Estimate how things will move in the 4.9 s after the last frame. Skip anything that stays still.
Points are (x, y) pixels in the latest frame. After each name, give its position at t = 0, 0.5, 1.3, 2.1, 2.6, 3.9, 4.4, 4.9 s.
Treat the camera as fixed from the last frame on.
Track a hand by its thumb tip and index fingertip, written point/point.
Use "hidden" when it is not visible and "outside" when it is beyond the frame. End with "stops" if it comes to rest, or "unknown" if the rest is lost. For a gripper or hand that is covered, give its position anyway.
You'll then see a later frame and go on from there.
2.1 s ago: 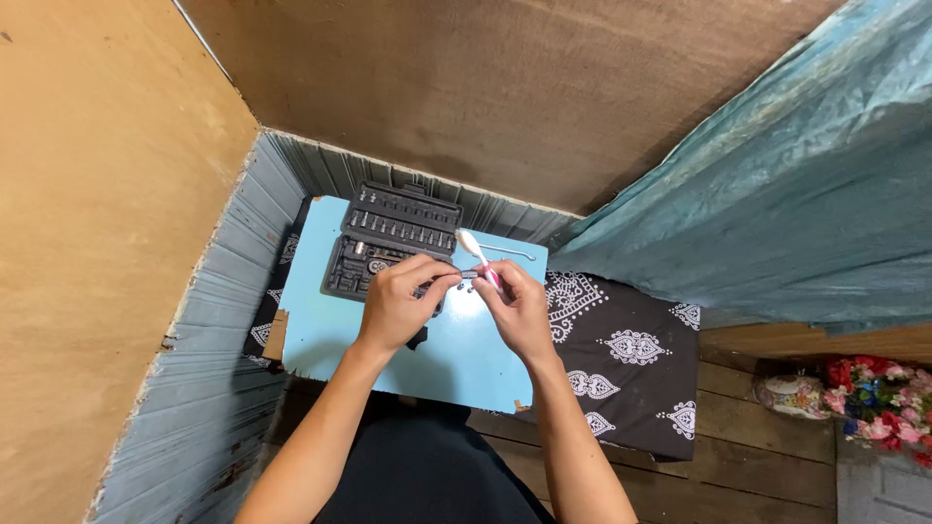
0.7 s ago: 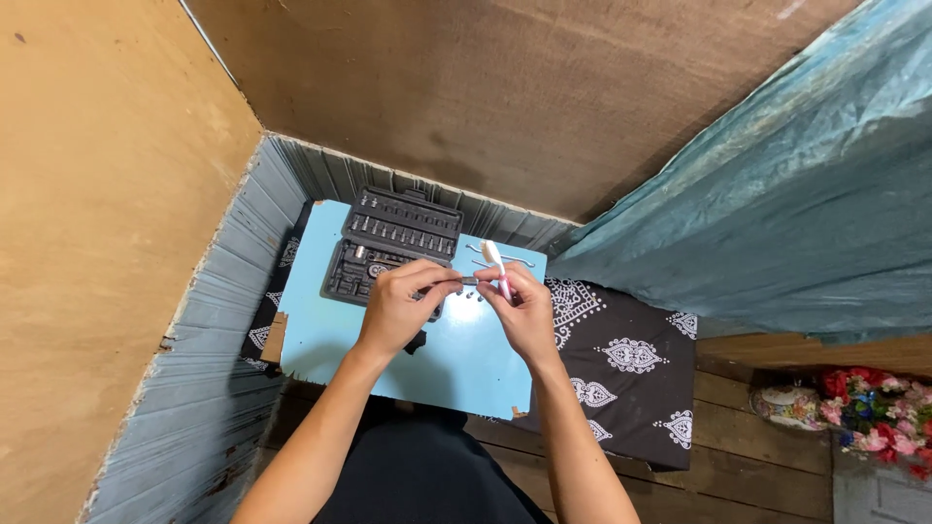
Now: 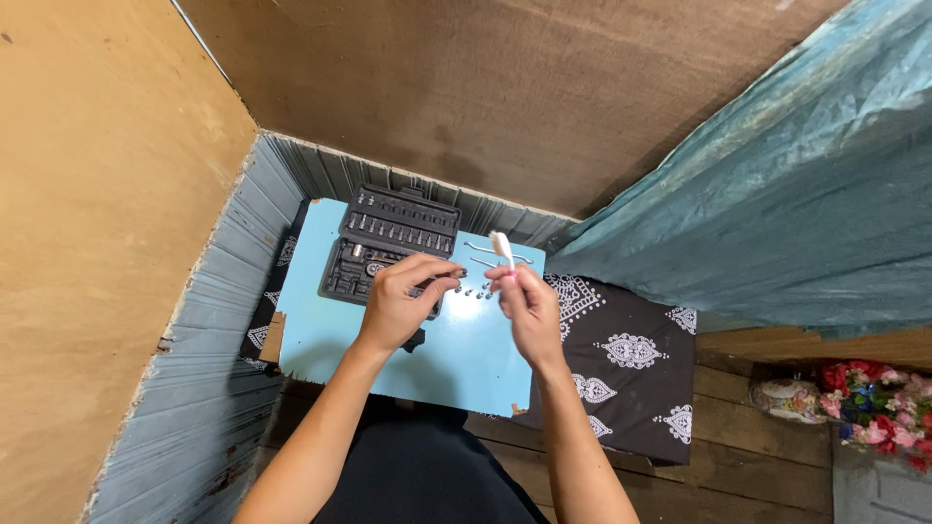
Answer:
pink and white toothbrush: (513, 274) (495, 292) (507, 291) (506, 279) (493, 291) (490, 292) (490, 291) (507, 281)
right hand: (503, 276)/(488, 278) (490, 288)/(483, 282) (504, 286)/(498, 279) (503, 278)/(499, 270) (489, 290)/(484, 281) (488, 289)/(482, 280) (489, 292)/(485, 281) (503, 279)/(500, 268)

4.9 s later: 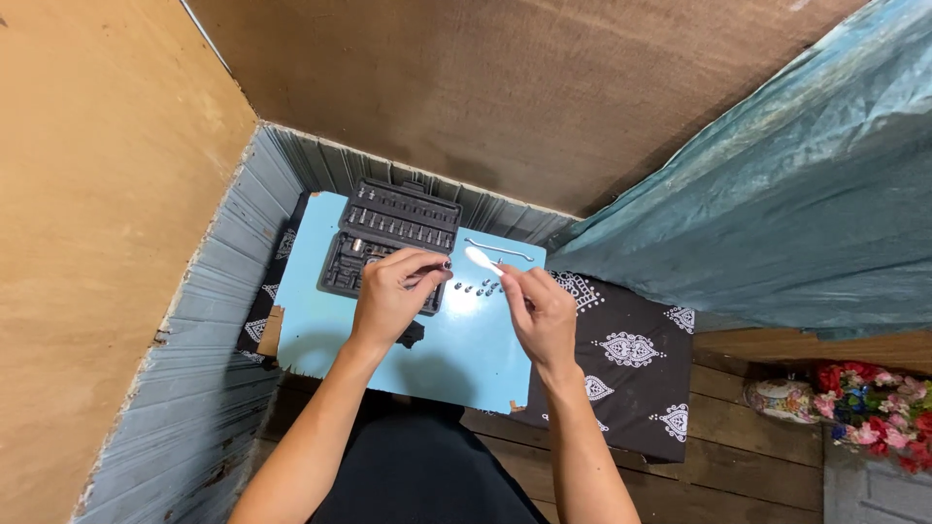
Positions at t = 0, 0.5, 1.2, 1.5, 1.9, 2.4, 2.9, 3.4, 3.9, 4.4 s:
pink and white toothbrush: (508, 278) (509, 278) (514, 278) (490, 292) (508, 269) (472, 276) (447, 311) (428, 318) stops
metal socket extension bar: (440, 268) (442, 269) (439, 270) (438, 272) (432, 263) (412, 269) (395, 283) (390, 288) stops
small black cloth: (412, 333) (412, 333) (412, 333) (412, 333) (412, 333) (412, 333) (412, 333) (412, 333) (408, 328) (436, 306)
left hand: (444, 273)/(445, 256) (447, 275)/(447, 258) (443, 277)/(441, 261) (440, 274)/(440, 262) (432, 267)/(430, 256) (417, 276)/(414, 263) (402, 287)/(399, 276) (396, 294)/(393, 284) stops
right hand: (504, 277)/(501, 264) (506, 275)/(503, 264) (511, 274)/(505, 265) (487, 289)/(481, 281) (507, 265)/(502, 257) (466, 282)/(468, 274) (451, 319)/(448, 308) (430, 323)/(422, 313) (417, 328)/(420, 321) (428, 302)/(429, 296)

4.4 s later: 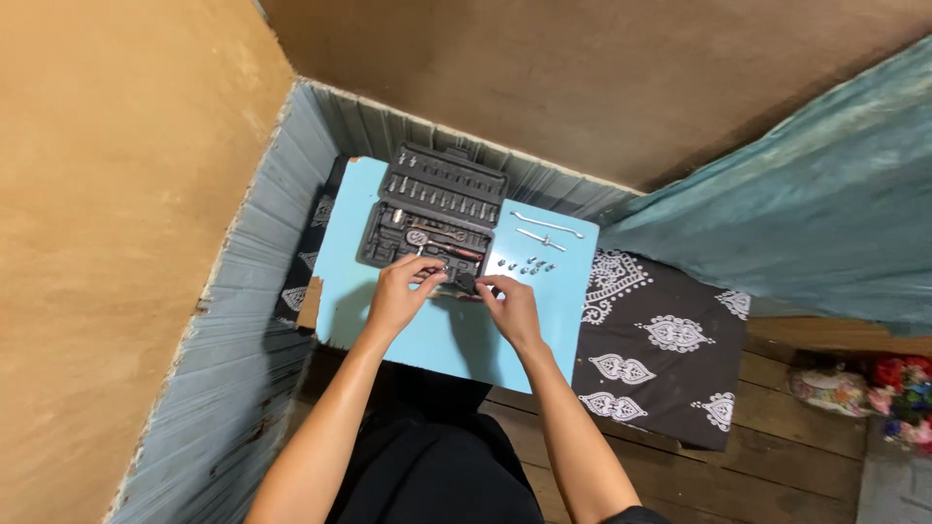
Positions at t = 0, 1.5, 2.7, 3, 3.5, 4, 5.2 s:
metal socket extension bar: (435, 271) (543, 273) (546, 278) (550, 280) (545, 276) (545, 273) (546, 265)
small black cloth: (485, 290) (573, 274) (577, 280) (557, 283) (558, 301) (554, 298) (552, 284)
left hand: (443, 276)/(442, 263) (550, 284)/(548, 266) (552, 288)/(557, 272) (553, 289)/(558, 272) (540, 285)/(544, 270) (544, 281)/(547, 267) (543, 271)/(543, 260)
right hand: (479, 286)/(479, 280) (586, 277)/(582, 264) (608, 284)/(593, 272) (564, 290)/(568, 279) (577, 287)/(576, 276) (565, 283)/(565, 275) (566, 276)/(566, 265)

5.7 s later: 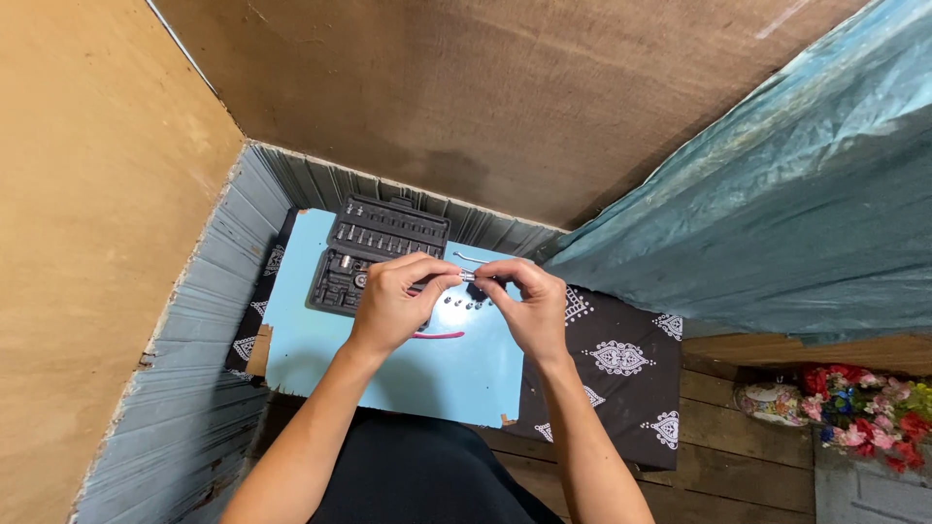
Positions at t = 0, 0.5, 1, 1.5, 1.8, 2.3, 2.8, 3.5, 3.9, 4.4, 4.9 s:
right hand: (482, 281)/(482, 271) (480, 283)/(478, 274) (479, 285)/(480, 276) (477, 295)/(478, 284) (481, 290)/(483, 280) (486, 296)/(490, 301) (487, 291)/(497, 298) (487, 287)/(501, 289) (486, 291)/(496, 299) (484, 290)/(501, 301) (501, 288)/(519, 299)

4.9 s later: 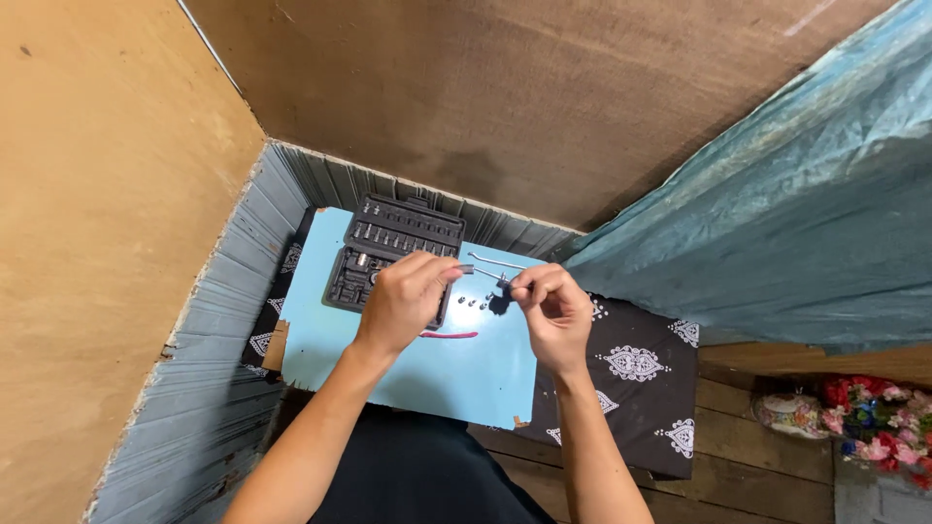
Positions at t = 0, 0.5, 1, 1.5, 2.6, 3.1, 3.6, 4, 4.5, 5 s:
metal socket extension bar: (465, 269) (473, 277) (472, 289) (472, 279) stops
small black cloth: (501, 298) (487, 290) (493, 276) (484, 282) (487, 289) (485, 293) (491, 292) (488, 283) (490, 282) (503, 282)
left hand: (453, 275)/(454, 265) (456, 283)/(461, 273) (468, 292)/(464, 285) (467, 285)/(460, 276) stops
right hand: (516, 289)/(534, 301) (492, 295)/(500, 302) (508, 270)/(509, 262) (491, 286)/(490, 276) (491, 291)/(493, 274) (488, 291)/(489, 276) (490, 294)/(495, 275) (490, 296)/(493, 279) (505, 287)/(500, 275) (521, 277)/(513, 264)

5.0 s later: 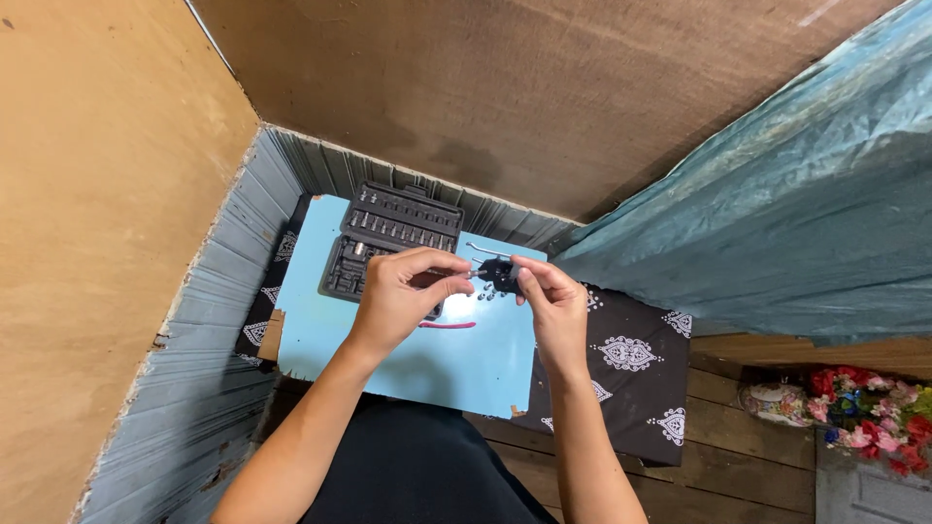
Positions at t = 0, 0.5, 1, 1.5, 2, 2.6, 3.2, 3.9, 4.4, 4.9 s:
small black cloth: (501, 277) (504, 291) (497, 288) (486, 299) (486, 294) (481, 286) (482, 295) stops
right hand: (519, 272)/(511, 259) (498, 282)/(496, 270) (486, 289)/(484, 270) (487, 284)/(488, 278) (487, 286)/(495, 271) (493, 292)/(479, 274) (482, 295)/(480, 279) (494, 286)/(493, 273) stops

